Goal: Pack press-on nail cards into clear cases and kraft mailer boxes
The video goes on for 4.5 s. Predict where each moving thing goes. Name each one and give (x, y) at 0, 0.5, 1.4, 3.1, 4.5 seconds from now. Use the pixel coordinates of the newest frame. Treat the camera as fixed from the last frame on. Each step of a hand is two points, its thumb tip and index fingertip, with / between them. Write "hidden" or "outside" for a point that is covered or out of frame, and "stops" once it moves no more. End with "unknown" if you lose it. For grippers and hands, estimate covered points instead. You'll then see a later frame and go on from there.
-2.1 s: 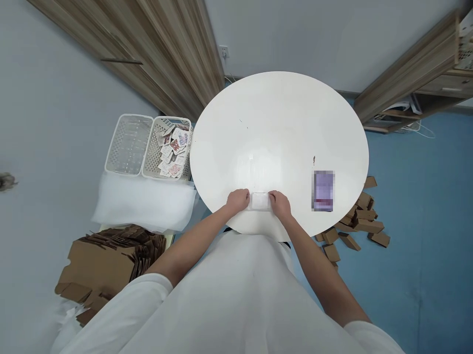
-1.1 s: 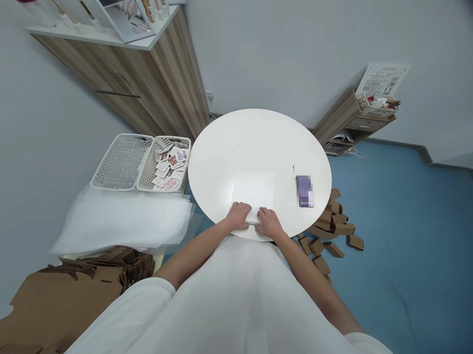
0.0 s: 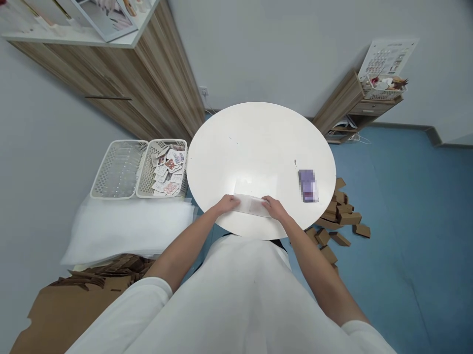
left hand: (241, 203)/(238, 207) (237, 203)/(235, 200) (256, 226)/(265, 210) (234, 208)/(230, 206) (249, 217)/(255, 207)
right hand: (264, 203)/(262, 201) (272, 203)/(269, 197) (270, 208)/(280, 204) (252, 217)/(253, 201) (255, 217)/(255, 200)

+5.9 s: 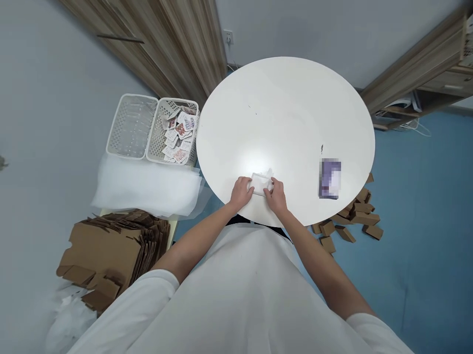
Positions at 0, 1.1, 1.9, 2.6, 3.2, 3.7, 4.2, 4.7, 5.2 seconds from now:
nail case wrapped in white foam: (260, 184) (255, 182) (217, 147) stops
left hand: (252, 189)/(252, 182) (250, 194)/(247, 183) (213, 165)/(210, 153) (211, 161)/(208, 150) (210, 175)/(209, 166) (185, 214)/(184, 204) (132, 261)/(130, 251) (130, 273)/(124, 266) (137, 272)/(131, 267)
right hand: (266, 190)/(270, 179) (259, 195)/(262, 184) (215, 159)/(224, 149) (211, 160)/(222, 146) (220, 191)/(226, 175) (201, 214)/(200, 202) (143, 247)/(136, 238) (136, 243)/(126, 234) (133, 246)/(133, 236)

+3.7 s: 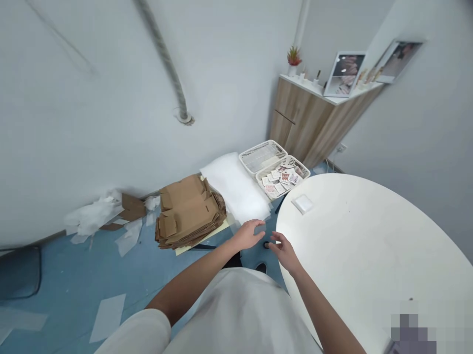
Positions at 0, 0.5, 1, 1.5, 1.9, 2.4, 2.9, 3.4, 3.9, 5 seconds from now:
kraft cardboard mailer box: (187, 206) (187, 206) (187, 206) (189, 208) (188, 208) (189, 205) (184, 206) (189, 207) (204, 203) (333, 273)
left hand: (266, 233)/(267, 225) (206, 226)/(207, 218) (191, 231)/(190, 222) (195, 235)/(192, 227) (191, 230)/(193, 232) (184, 229)/(188, 227) (177, 236)/(181, 234) (176, 236)/(177, 221) (194, 223)/(186, 210) (302, 246)/(302, 238)
right hand: (271, 243)/(272, 233) (219, 224)/(219, 215) (213, 216)/(213, 206) (210, 217)/(213, 211) (210, 215)/(212, 206) (199, 241)/(200, 234) (201, 212)/(205, 206) (202, 212)/(208, 195) (213, 216)/(223, 200) (367, 334)/(361, 315)

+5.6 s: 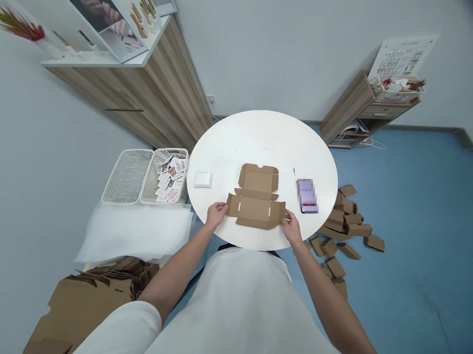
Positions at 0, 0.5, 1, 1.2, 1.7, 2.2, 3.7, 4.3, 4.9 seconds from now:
left hand: (228, 206)/(226, 205) (232, 213)/(229, 203) (240, 224)/(243, 220) (240, 223)/(246, 214) (240, 221)/(248, 198) (244, 226)/(250, 201) (235, 218)/(232, 215) stops
right hand: (283, 219)/(284, 209) (282, 220)/(288, 207) (273, 197)/(270, 190) (272, 197)/(267, 192) (269, 209)/(264, 201) (265, 225)/(259, 204) (261, 238)/(255, 212) (259, 239)/(258, 229) (258, 241)/(253, 219)

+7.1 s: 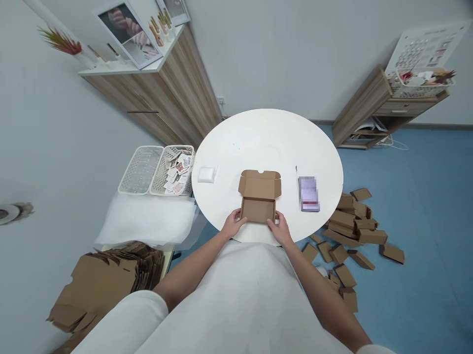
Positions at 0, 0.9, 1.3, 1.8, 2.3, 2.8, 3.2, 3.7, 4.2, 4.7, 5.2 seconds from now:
nail case wrapped in white foam: (206, 174) (206, 174) (206, 174) (205, 175) (236, 187) (261, 204) stops
left hand: (246, 218)/(244, 209) (238, 212)/(234, 200) (205, 184)/(198, 177) (205, 181)/(204, 176) (231, 194)/(232, 188) (258, 216)/(258, 203) (252, 217)/(258, 209) (252, 214)/(255, 206) (238, 177)/(243, 182) (237, 180)/(250, 183) (233, 189)/(247, 191)
right hand: (270, 220)/(275, 211) (270, 218)/(288, 206) (219, 191)/(225, 183) (205, 181)/(214, 173) (244, 199)/(250, 188) (262, 217)/(263, 202) (262, 219)/(263, 206) (264, 218)/(264, 207) (292, 183)/(285, 185) (292, 183)/(277, 184) (295, 194)/(279, 194)

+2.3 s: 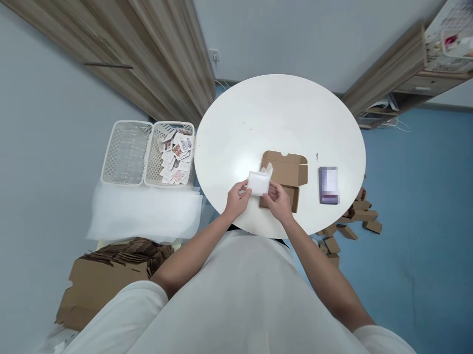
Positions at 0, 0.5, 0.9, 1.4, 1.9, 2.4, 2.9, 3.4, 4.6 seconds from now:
nail case wrapped in white foam: (259, 183) (285, 201) (286, 203) (287, 206) (290, 209) (290, 209) (290, 209) hidden hidden
kraft cardboard mailer box: (282, 181) (282, 181) (282, 181) (282, 181) (282, 181) (284, 185) (283, 199) (284, 203) (283, 206)
left hand: (250, 189)/(248, 180) (277, 211)/(275, 196) (270, 211)/(275, 202) (270, 208)/(273, 199) (256, 168)/(258, 171) (257, 173)/(267, 175) (253, 184)/(265, 183) (274, 210)/(271, 201) (267, 206)/(264, 194)
right hand: (265, 195)/(269, 181) (282, 211)/(282, 195) (279, 212)/(279, 198) (283, 212)/(281, 200) (317, 176)/(304, 176) (321, 178)/(300, 176) (322, 189)/(300, 186) (304, 214)/(298, 203) (308, 207)/(300, 196)

